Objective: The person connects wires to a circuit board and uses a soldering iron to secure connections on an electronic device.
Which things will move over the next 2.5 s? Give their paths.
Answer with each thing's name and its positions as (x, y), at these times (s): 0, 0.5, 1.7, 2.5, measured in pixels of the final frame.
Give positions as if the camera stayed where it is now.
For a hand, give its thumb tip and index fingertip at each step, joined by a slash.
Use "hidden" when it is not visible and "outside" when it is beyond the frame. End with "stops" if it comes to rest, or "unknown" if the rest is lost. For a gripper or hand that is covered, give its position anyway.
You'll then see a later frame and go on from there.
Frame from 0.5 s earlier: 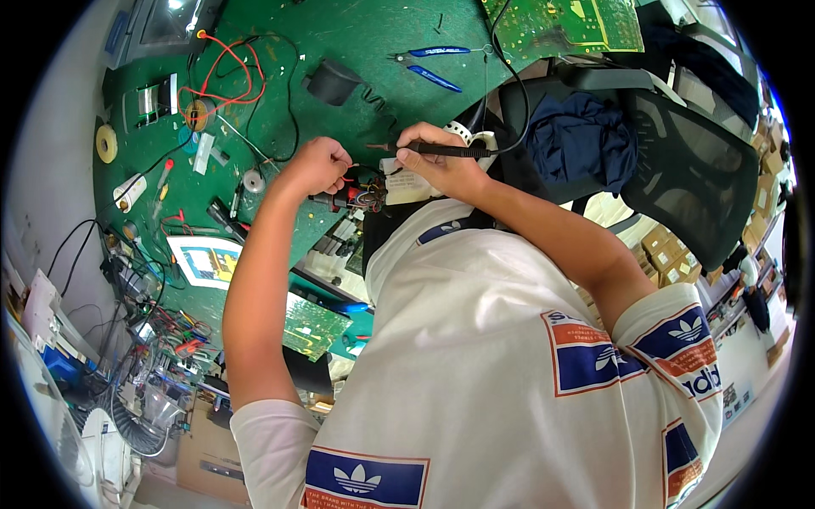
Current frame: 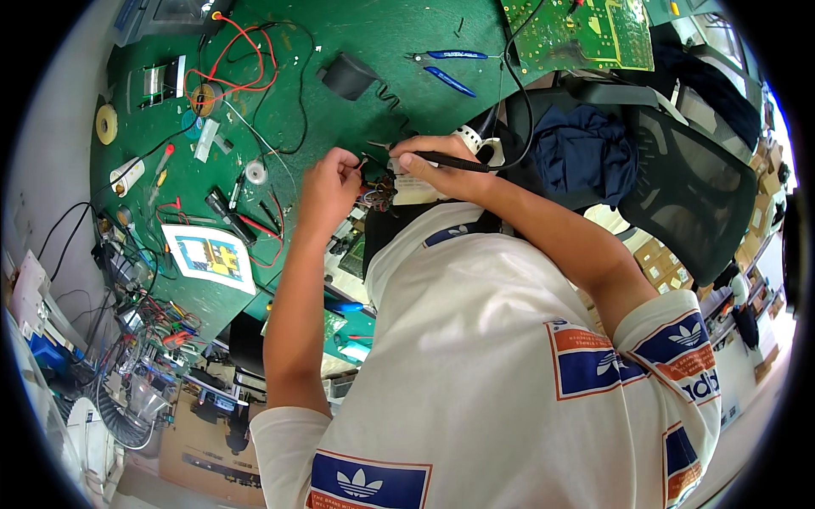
black soldering iron: (436, 158) (436, 138) outside hidden
left hand: (355, 173)/(354, 168) (356, 178)/(352, 175) (356, 188)/(352, 187) (358, 189)/(353, 186)
right hand: (405, 159)/(395, 152) (417, 128)/(405, 129) outside (480, 138)/(485, 142)

